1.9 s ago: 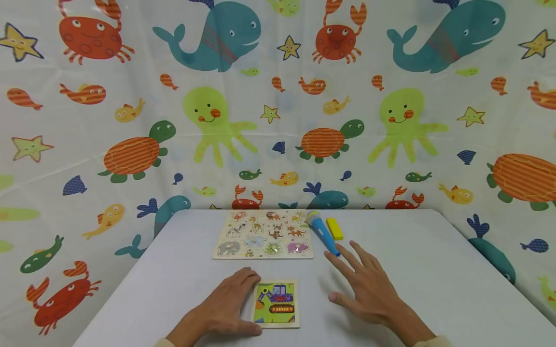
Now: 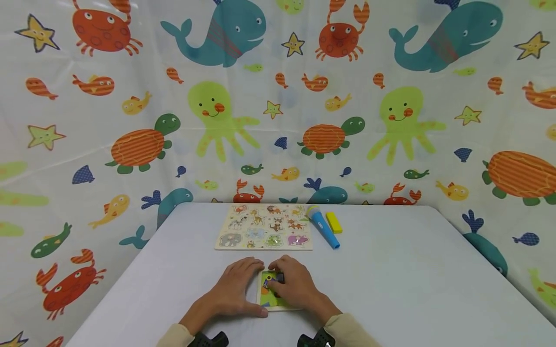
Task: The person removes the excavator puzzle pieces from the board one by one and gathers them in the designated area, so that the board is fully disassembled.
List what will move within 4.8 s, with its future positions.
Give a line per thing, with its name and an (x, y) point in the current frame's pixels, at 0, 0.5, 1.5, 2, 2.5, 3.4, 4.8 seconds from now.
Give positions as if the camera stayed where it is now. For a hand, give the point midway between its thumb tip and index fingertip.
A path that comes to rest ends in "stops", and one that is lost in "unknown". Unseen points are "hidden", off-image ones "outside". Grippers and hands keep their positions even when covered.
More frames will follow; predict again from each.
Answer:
green puzzle piece with excavator arm: (267, 279) (267, 279) (267, 277) (267, 276) (266, 276) (269, 274) (292, 260)
right hand: (262, 278) (261, 279) (261, 278) (262, 276) (263, 275) (266, 270) (289, 256)

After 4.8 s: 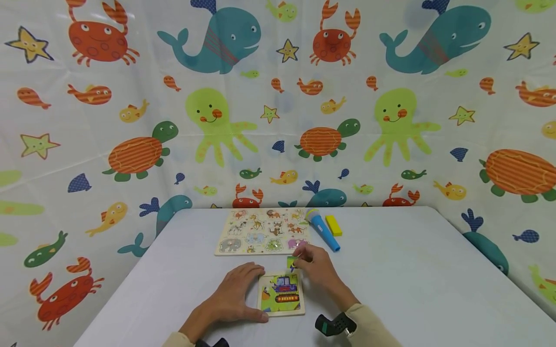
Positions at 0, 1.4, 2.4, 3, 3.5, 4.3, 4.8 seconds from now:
green puzzle piece with excavator arm: (292, 263) (307, 267) (306, 268) (304, 267) hidden hidden (308, 267)
right hand: (289, 260) (303, 263) (303, 266) (301, 263) (286, 266) (268, 279) (266, 285)

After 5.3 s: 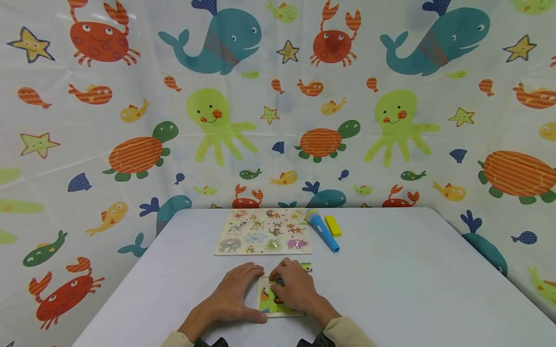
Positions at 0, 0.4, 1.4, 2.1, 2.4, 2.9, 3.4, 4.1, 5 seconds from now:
green puzzle piece with excavator cab: hidden hidden (279, 279) (279, 278) (279, 278) (281, 270) (290, 263) (303, 259) (316, 257)
right hand: (265, 286) (265, 286) (265, 285) (264, 284) (265, 280) (271, 271) (281, 263) (294, 257) (309, 256)

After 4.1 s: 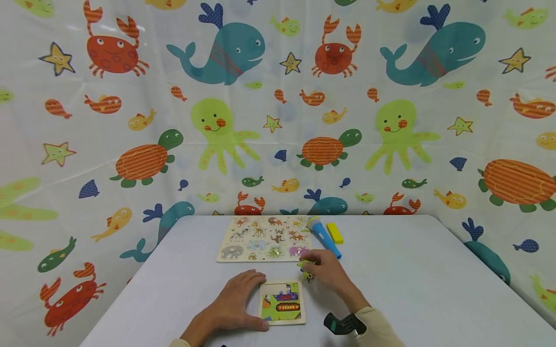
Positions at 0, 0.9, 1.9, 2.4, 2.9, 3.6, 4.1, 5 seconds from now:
green puzzle piece with excavator cab: (305, 265) (318, 263) (322, 270) (322, 273) (322, 274) (323, 275) stops
right hand: (296, 264) (311, 262) (316, 269) (317, 271) (318, 273) (318, 268) (311, 264) (289, 282)

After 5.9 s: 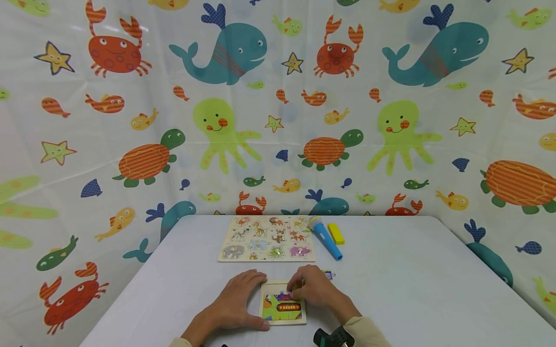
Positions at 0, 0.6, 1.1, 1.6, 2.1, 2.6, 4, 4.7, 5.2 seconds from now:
green and purple corner puzzle piece: (295, 288) (296, 288) (297, 284) (293, 285) (293, 282) (300, 275) (333, 268) (340, 269) (342, 271)
right hand: (283, 295) (283, 295) (283, 295) (283, 289) (284, 285) (292, 276) (325, 263) (332, 263) (335, 265)

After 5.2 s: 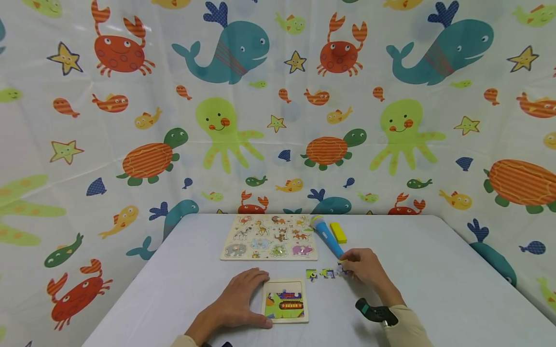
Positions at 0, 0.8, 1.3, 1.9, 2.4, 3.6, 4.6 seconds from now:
right hand: (337, 263) (339, 268) (339, 269) (339, 269) (340, 270) (327, 262) (295, 272)

